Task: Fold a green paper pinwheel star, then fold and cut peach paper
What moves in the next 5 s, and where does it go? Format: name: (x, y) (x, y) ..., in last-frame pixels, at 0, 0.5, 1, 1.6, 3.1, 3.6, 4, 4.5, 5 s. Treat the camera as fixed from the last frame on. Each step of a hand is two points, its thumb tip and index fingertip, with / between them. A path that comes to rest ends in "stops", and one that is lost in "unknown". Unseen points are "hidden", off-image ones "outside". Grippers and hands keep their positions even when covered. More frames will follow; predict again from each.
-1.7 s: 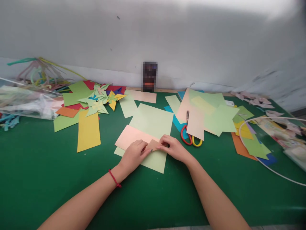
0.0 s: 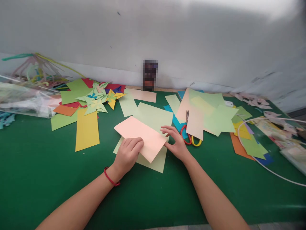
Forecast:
peach paper sheet: (142, 137) (149, 142) (151, 131) (153, 141) (149, 163) (151, 155) (150, 155) (154, 126) (160, 121)
left hand: (139, 146)/(144, 145) (146, 153)/(151, 154) (138, 135)/(142, 132) (144, 139)/(146, 140) (146, 147)/(148, 135) (143, 143)/(144, 138) (143, 141)/(142, 145) (144, 115)/(145, 116) (143, 105)/(144, 105)
right hand: (162, 141)/(161, 131) (161, 140)/(160, 126) (163, 137)/(166, 122) (161, 140)/(157, 139) (156, 152)/(156, 156) (159, 145)/(157, 147) (157, 144)/(161, 148) (172, 116)/(174, 123) (186, 106)/(184, 114)

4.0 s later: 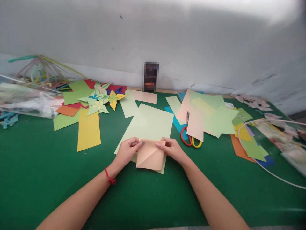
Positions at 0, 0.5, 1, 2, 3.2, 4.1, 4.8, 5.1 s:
peach paper sheet: (151, 155) (155, 127) (162, 123) (159, 123) (156, 124) (156, 125) (157, 136) (162, 144)
left hand: (144, 142)/(143, 145) (145, 117)/(147, 117) (145, 107)/(145, 107) (146, 109)/(148, 106) (145, 107)/(147, 108) (146, 106)/(146, 108) (154, 117)/(156, 120) (161, 124)/(164, 127)
right hand: (158, 145)/(162, 149) (173, 118)/(175, 124) (186, 109)/(184, 116) (180, 115)/(180, 121) (178, 115)/(178, 120) (178, 115)/(178, 122) (175, 124)/(172, 122) (171, 125)/(166, 128)

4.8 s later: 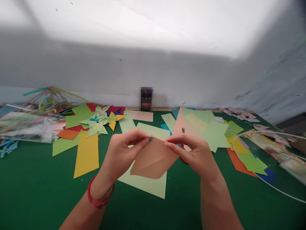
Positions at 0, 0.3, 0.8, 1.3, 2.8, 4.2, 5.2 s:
peach paper sheet: (154, 158) (159, 165) (160, 168) (153, 157) (149, 148) (140, 136) (155, 152)
left hand: (150, 140)/(152, 142) (157, 145)/(160, 148) (158, 145)/(161, 147) (148, 138)/(150, 139) (136, 127)/(136, 127) (120, 120)/(121, 120) (144, 132)/(146, 132)
right hand: (168, 145)/(166, 143) (165, 146)/(161, 149) (166, 147)/(163, 151) (168, 141)/(165, 146) (164, 135)/(158, 138) (157, 140)/(158, 146) (173, 133)/(170, 141)

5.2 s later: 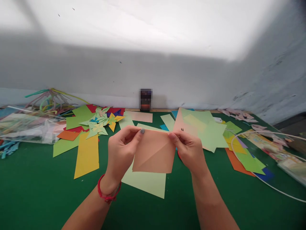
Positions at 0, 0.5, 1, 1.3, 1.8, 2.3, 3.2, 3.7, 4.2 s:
peach paper sheet: (154, 151) (153, 153) (147, 146) (145, 142) (141, 138) (153, 129) (153, 166) (166, 119) (161, 122)
left hand: (143, 133)/(145, 132) (141, 131)/(142, 132) (132, 126)/(133, 126) (127, 124)/(127, 124) (120, 122)/(120, 121) (153, 139)/(156, 136) (142, 137)/(143, 141) (147, 127)/(140, 117) (146, 128)/(146, 133)
right hand: (171, 133)/(168, 141) (170, 134)/(166, 138) (163, 138)/(170, 149) (161, 140)/(162, 149) (158, 144)/(156, 143) (162, 134)/(152, 133) (155, 150)/(152, 154) (174, 128)/(166, 127) (166, 130)/(163, 131)

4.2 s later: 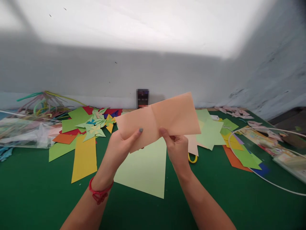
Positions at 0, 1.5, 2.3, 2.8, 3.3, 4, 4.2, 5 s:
peach paper sheet: (158, 122) (141, 121) (133, 108) (155, 120) (156, 121) stops
scissors with red and yellow handles: (191, 157) (183, 143) (158, 155) (162, 153) stops
left hand: (142, 129)/(143, 133) (125, 128)/(122, 137) (118, 119)/(119, 129) (138, 126)/(133, 140) (140, 128)/(135, 141) stops
right hand: (163, 130)/(160, 132) (180, 143)/(187, 133) (154, 153)/(148, 149) (157, 150)/(153, 150) stops

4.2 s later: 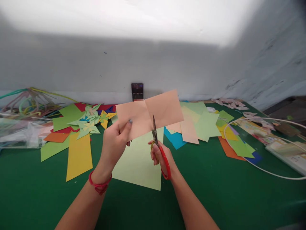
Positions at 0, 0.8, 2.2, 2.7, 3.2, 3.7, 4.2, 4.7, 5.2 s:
peach paper sheet: (150, 115) (150, 116) (146, 115) (144, 114) (152, 118) (155, 121) stops
left hand: (133, 123)/(128, 137) (133, 123)/(127, 138) (130, 122)/(124, 136) (128, 120)/(122, 137) (132, 124)/(125, 139) (136, 128)/(127, 141) stops
right hand: (153, 143)/(149, 146) (153, 143)/(149, 147) (149, 147)/(154, 153) (149, 148)/(147, 142) (155, 151)/(149, 136) (156, 145)/(151, 143) (152, 145)/(151, 142) stops

